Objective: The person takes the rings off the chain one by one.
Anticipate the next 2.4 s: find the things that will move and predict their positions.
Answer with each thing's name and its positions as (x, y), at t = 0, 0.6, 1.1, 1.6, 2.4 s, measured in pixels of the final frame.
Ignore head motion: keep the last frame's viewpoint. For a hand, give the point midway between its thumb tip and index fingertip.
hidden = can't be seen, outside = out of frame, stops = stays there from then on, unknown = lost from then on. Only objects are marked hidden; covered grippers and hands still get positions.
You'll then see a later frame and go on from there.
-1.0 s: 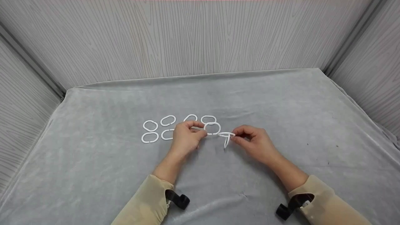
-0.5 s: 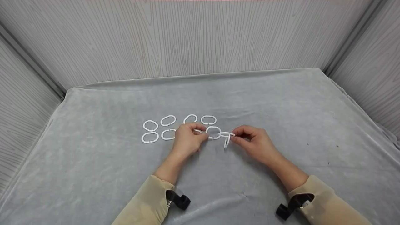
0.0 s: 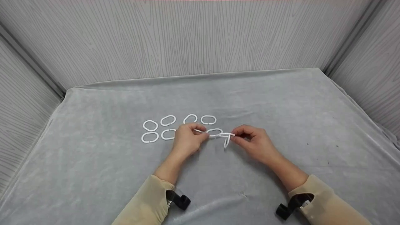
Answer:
white plastic C-ring: (227, 134) (226, 134) (226, 134) (225, 134) (219, 132)
left hand: (205, 130) (210, 123) (218, 125) (219, 128) (211, 125)

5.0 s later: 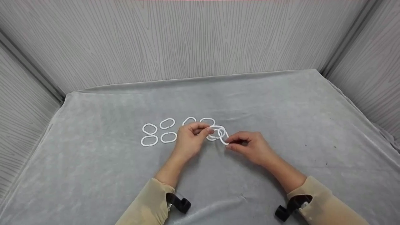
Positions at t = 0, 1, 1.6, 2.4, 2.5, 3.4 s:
white plastic C-ring: (217, 131) (219, 131) (221, 129) (219, 128) (219, 128) (212, 124)
white plastic C-ring: (224, 137) (224, 136) (225, 136) (225, 135) (226, 135) (228, 130)
right hand: (224, 142) (224, 142) (224, 141) (224, 140) (225, 140) (228, 134)

